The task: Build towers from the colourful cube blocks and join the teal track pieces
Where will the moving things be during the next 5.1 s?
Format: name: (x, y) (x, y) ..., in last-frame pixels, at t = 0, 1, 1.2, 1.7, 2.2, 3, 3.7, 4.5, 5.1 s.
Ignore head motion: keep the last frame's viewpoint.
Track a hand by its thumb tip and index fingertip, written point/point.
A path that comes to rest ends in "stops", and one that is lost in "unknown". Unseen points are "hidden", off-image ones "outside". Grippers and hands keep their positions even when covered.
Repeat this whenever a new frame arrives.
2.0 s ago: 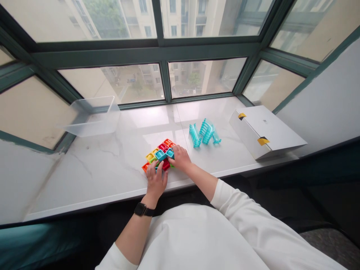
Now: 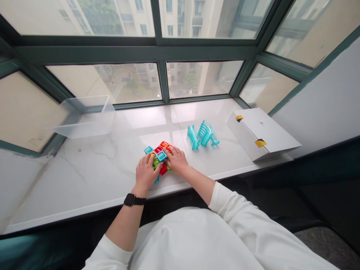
cluster of colourful cube blocks: (159, 159) (158, 165) (157, 164) (157, 165) (156, 167) (156, 166) (156, 166) (154, 163) (158, 162)
left hand: (160, 163)/(155, 155) (152, 162)/(146, 156) (152, 162)/(147, 155) (153, 162)/(147, 155) (152, 162)/(149, 157) (151, 162)/(152, 160) (141, 161)/(139, 154) (149, 163)/(145, 153) (155, 152)/(151, 145)
right hand: (165, 159)/(164, 149) (162, 154)/(166, 146) (161, 152)/(163, 147) (172, 152)/(165, 149) (164, 158)/(158, 150) (163, 156)/(162, 155) (162, 156)/(163, 155) (158, 154)/(159, 150) (188, 137)/(193, 126)

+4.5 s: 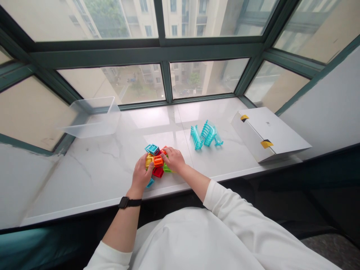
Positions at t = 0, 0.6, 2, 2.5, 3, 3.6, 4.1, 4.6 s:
cluster of colourful cube blocks: (157, 163) (159, 163) (146, 165) stops
bunch of straight teal track pieces: (196, 138) (194, 135) (180, 150) (173, 154) (170, 155) (174, 150) (171, 152) (171, 152)
left hand: (152, 163)/(149, 153) (158, 152)/(154, 144) (183, 154)/(172, 146) (170, 159)/(164, 149) (166, 159)/(160, 150) (175, 162)/(170, 154) (171, 164)/(169, 154) (175, 163)/(174, 153)
right hand: (161, 154)/(162, 150) (192, 137)/(196, 126) (181, 159)/(183, 143) (173, 162)/(175, 149) (170, 159)/(174, 151) (177, 155)/(176, 148) (172, 158)/(169, 152) (178, 156)/(172, 148)

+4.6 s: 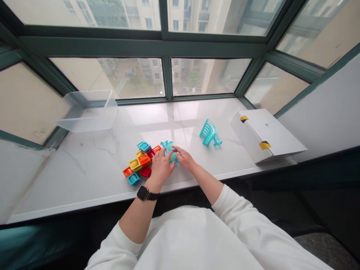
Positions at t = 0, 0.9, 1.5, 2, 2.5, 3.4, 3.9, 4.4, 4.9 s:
single straight teal track piece: (217, 140) (217, 140) (231, 148) (176, 169) (166, 153) hidden hidden hidden hidden
bunch of curved teal track pieces: (207, 133) (207, 133) (207, 133) (207, 133) (207, 133) (207, 133) (205, 139) (197, 140) (168, 147)
left hand: (173, 161)/(172, 152) (197, 135)/(195, 134) (198, 166)/(198, 164) (176, 167)/(177, 165) (162, 165)/(156, 158) (186, 161)/(187, 156) (203, 135)/(196, 135) unknown
right hand: (176, 155)/(171, 147) (219, 132)/(223, 131) (228, 151)/(229, 153) (178, 162)/(175, 165) (174, 153)/(173, 150) (206, 131)/(214, 123) (205, 139)/(208, 136) (197, 143)/(198, 139) (171, 150)/(171, 143)

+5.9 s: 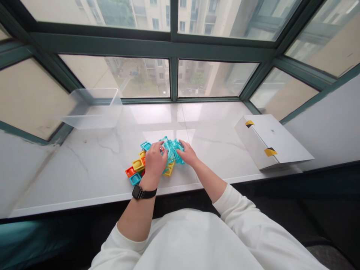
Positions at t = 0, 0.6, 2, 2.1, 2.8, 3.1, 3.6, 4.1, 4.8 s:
bunch of curved teal track pieces: (172, 150) (171, 152) (177, 154) (177, 154) (177, 153) (177, 153) (179, 163) (181, 166) (181, 166)
single curved teal track piece: hidden hidden hidden hidden (185, 146) (188, 144) (197, 143) (200, 157) (191, 150)
left hand: (165, 149)/(165, 142) (187, 179)/(194, 171) (169, 150)/(166, 139) (168, 149)/(166, 139) (184, 177)/(186, 175) (184, 174)/(185, 173) (176, 154)/(172, 142) (176, 151)/(173, 148) (177, 153)/(180, 144)
right hand: (177, 150)/(178, 140) (195, 153)/(193, 152) (180, 149)/(182, 144) (181, 149)/(182, 145) (186, 145)/(186, 145) (188, 140)/(188, 141) (199, 138)/(199, 139) (204, 152)/(203, 152) (193, 151)/(189, 151)

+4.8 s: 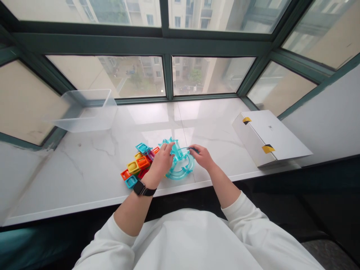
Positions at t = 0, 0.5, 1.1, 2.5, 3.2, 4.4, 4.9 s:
cluster of colourful cube blocks: (140, 164) (140, 164) (140, 164) (140, 164) (131, 167) stops
orange cube block: hidden hidden hidden (172, 153) (153, 158) (143, 157) (143, 157)
bunch of straight teal track pieces: (176, 151) (174, 150) (172, 147) (170, 144) (159, 145) (151, 146) (151, 146)
bunch of curved teal track pieces: (178, 167) (178, 167) (178, 167) (178, 167) (164, 174) (154, 171) (154, 171)
single curved teal track piece: (187, 150) (183, 156) hidden hidden hidden (164, 157) (164, 157)
left hand: (172, 154)/(175, 144) (165, 149)/(169, 139) (165, 146)/(165, 139) (143, 172)/(137, 163) (125, 171)/(119, 163) (147, 140)/(146, 136) (145, 142)/(147, 137)
right hand: (189, 151)/(186, 151) (178, 146)/(179, 147) (177, 143)/(176, 144) (181, 156)/(184, 144) (164, 159)/(165, 150) (166, 182)/(167, 163) (164, 178)/(165, 163)

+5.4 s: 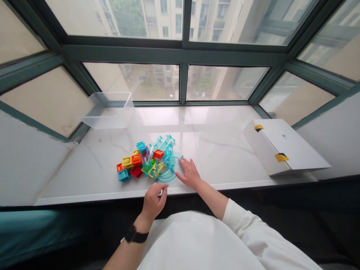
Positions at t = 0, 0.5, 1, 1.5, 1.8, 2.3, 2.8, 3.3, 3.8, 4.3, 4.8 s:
cluster of colourful cube blocks: (138, 163) (138, 163) (138, 163) (138, 163) (138, 163) (138, 161) (145, 161) (163, 160) (168, 161) stops
orange cube block: (158, 154) (158, 154) (158, 154) (158, 154) (158, 154) (157, 154) (164, 154) (181, 155) (187, 155) stops
bunch of straight teal track pieces: (165, 146) (165, 146) (165, 146) (165, 146) (165, 146) (164, 143) (168, 143) (184, 144) (188, 144) stops
bunch of curved teal track pieces: (166, 170) (166, 170) (166, 170) (166, 170) (166, 170) (167, 170) (173, 170) (190, 171) (195, 172) stops
left hand: (166, 188)/(169, 188) (171, 187)/(166, 198) (170, 186)/(166, 197) (151, 184)/(149, 190) (124, 163)/(119, 155) (127, 159)/(129, 155) (135, 159)/(138, 157) (153, 158)/(155, 157) (159, 159)/(161, 158) (157, 160)/(157, 156) (172, 171)/(169, 179)
right hand: (177, 173)/(178, 159) (199, 171)/(196, 171) (198, 177)/(195, 179) (196, 177)/(194, 180) (197, 172)/(194, 171) (162, 155)/(164, 147) (169, 154)/(169, 151) (186, 155)/(185, 151) (191, 156)/(190, 152) (191, 157)/(190, 152) (212, 159)/(209, 156)

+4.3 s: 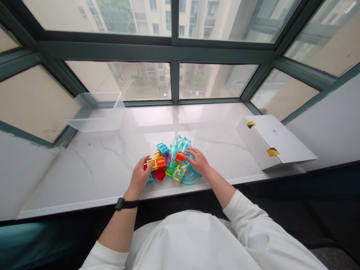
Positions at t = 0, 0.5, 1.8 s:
left hand: (151, 162)/(151, 157) (166, 172)/(163, 181) (159, 168)/(164, 177)
right hand: (186, 157)/(184, 152) (207, 158)/(204, 155) (205, 160)/(204, 156)

